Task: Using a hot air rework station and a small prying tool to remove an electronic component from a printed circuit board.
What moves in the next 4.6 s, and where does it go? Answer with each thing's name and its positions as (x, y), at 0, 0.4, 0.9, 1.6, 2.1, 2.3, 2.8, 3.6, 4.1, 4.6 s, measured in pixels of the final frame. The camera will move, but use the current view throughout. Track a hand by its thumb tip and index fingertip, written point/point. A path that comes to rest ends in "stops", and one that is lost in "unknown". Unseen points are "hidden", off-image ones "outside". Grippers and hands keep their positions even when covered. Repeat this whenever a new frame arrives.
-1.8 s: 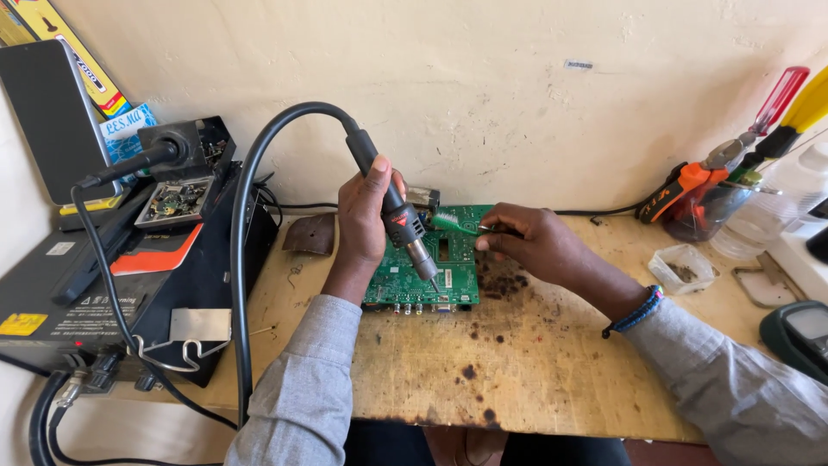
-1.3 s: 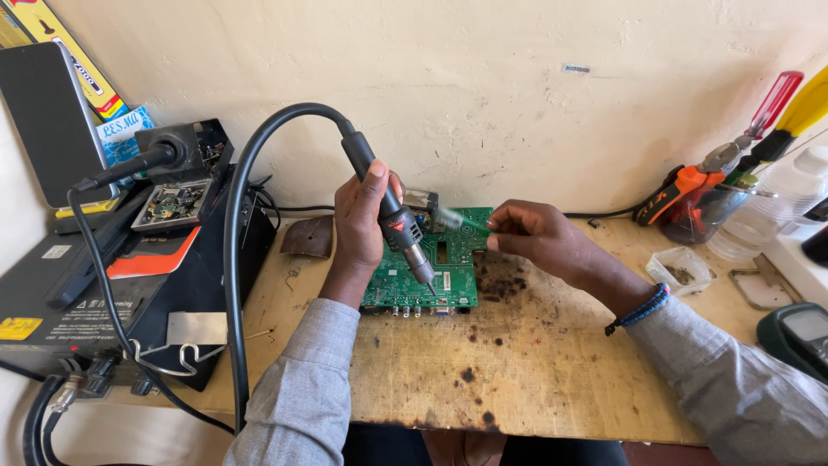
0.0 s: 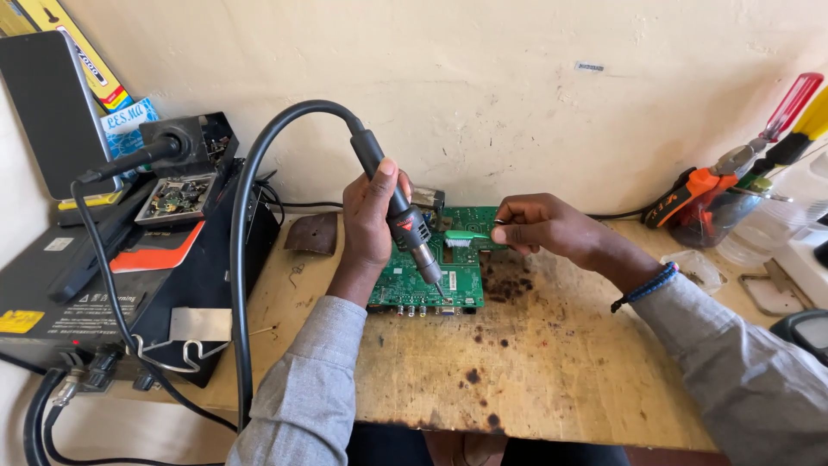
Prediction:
green toothbrush: (495, 237) (501, 250) (512, 260) stops
left hand: (390, 162)/(411, 194) (390, 162)/(411, 195) (390, 163)/(411, 194) (391, 164)/(412, 194) (394, 164)/(416, 195) (397, 166)/(418, 196) (403, 167)/(425, 197) (403, 166)/(425, 195) (404, 154)/(422, 187) (398, 147)/(415, 184)
right hand: (496, 236)/(497, 242) (501, 249)/(503, 251) (514, 258)/(512, 258) stops

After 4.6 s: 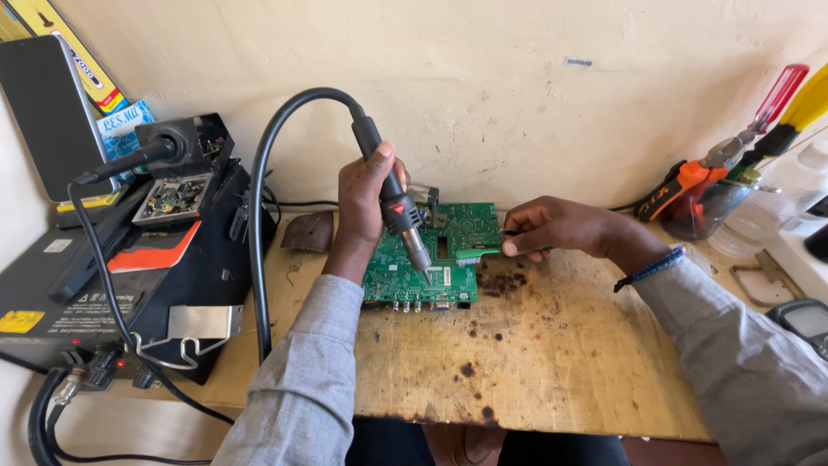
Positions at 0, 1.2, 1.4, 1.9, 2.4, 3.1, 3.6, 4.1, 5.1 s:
black hot air gun with hose: (397, 207) (405, 212) (405, 213) (406, 215) (407, 216) (411, 216) stops
green toothbrush: (506, 250) (497, 243) (495, 243) (493, 226) (488, 209) (484, 233) (486, 246) (491, 252) (491, 253)
left hand: (390, 145)/(408, 181) (405, 148)/(417, 184) (405, 149)/(417, 184) (406, 150)/(418, 186) (406, 152)/(417, 186) (407, 151)/(421, 186) (403, 151)/(417, 186) (409, 151)/(420, 186) (413, 153)/(426, 188)
right hand: (508, 251)/(501, 250) (500, 247)/(489, 249) (497, 247)/(486, 249) (494, 229)/(489, 240) (482, 209)/(482, 219) (481, 231)/(484, 232) (481, 243)/(489, 238) (488, 252)/(504, 250) (488, 251)/(505, 253)

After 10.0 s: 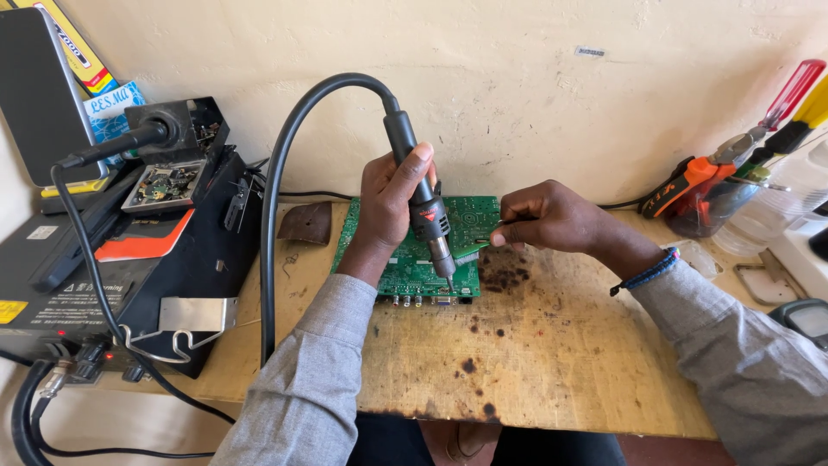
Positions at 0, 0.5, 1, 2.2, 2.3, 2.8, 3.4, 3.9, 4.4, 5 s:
right hand: (493, 238)/(507, 239) (506, 228)/(506, 237) (501, 227)/(495, 236) (502, 230)/(495, 237) (503, 229)/(494, 238) (502, 229)/(494, 237) (501, 230)/(494, 237) (502, 230)/(496, 237) (500, 229)/(488, 232) (498, 244)/(486, 235)

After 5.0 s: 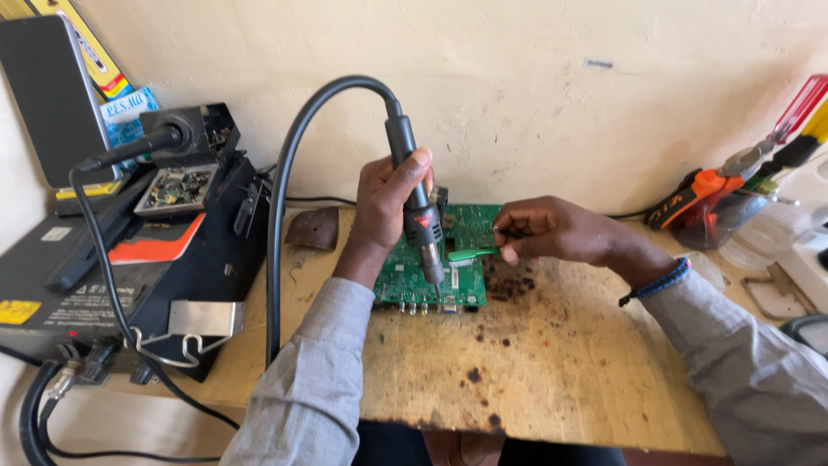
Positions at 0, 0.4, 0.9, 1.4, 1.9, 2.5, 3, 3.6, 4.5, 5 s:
green toothbrush: (501, 250) (531, 237) (589, 287) (577, 293) (562, 286) (517, 249) (503, 229) (509, 239) (509, 248) (510, 250)
right hand: (503, 255)/(492, 245) (539, 244)/(530, 238) (553, 243)/(531, 236) (583, 285)/(567, 293) (572, 286)/(535, 275) (516, 256)/(512, 246) (502, 238)/(494, 226) (508, 244)/(503, 236) (508, 256)/(502, 246) (507, 258)/(501, 247)

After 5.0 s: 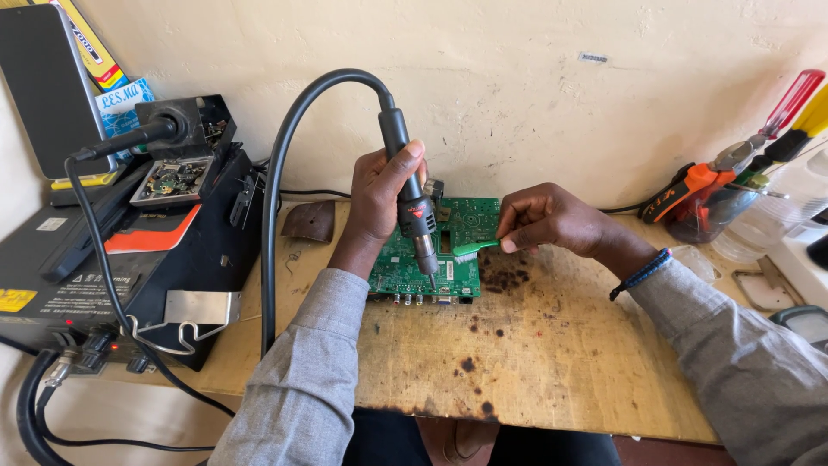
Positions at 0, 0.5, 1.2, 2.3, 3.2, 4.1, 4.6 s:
black hot air gun with hose: (415, 211) (416, 211) (415, 211) (415, 211) (386, 187) (400, 196) (421, 208)
green toothbrush: (505, 242) (504, 242) (499, 246) (499, 246) (482, 255) (527, 227) (503, 231)
left hand: (421, 143)/(427, 180) (421, 143)/(427, 179) (421, 144)/(427, 180) (422, 143)/(428, 180) (368, 128)/(380, 163) (397, 131)/(410, 168) (424, 140)/(435, 177)
right hand: (501, 250)/(496, 240) (501, 250)/(496, 241) (498, 254)/(493, 244) (498, 254)/(493, 245) (480, 256)/(479, 255) (524, 237)/(524, 227) (503, 238)/(500, 232)

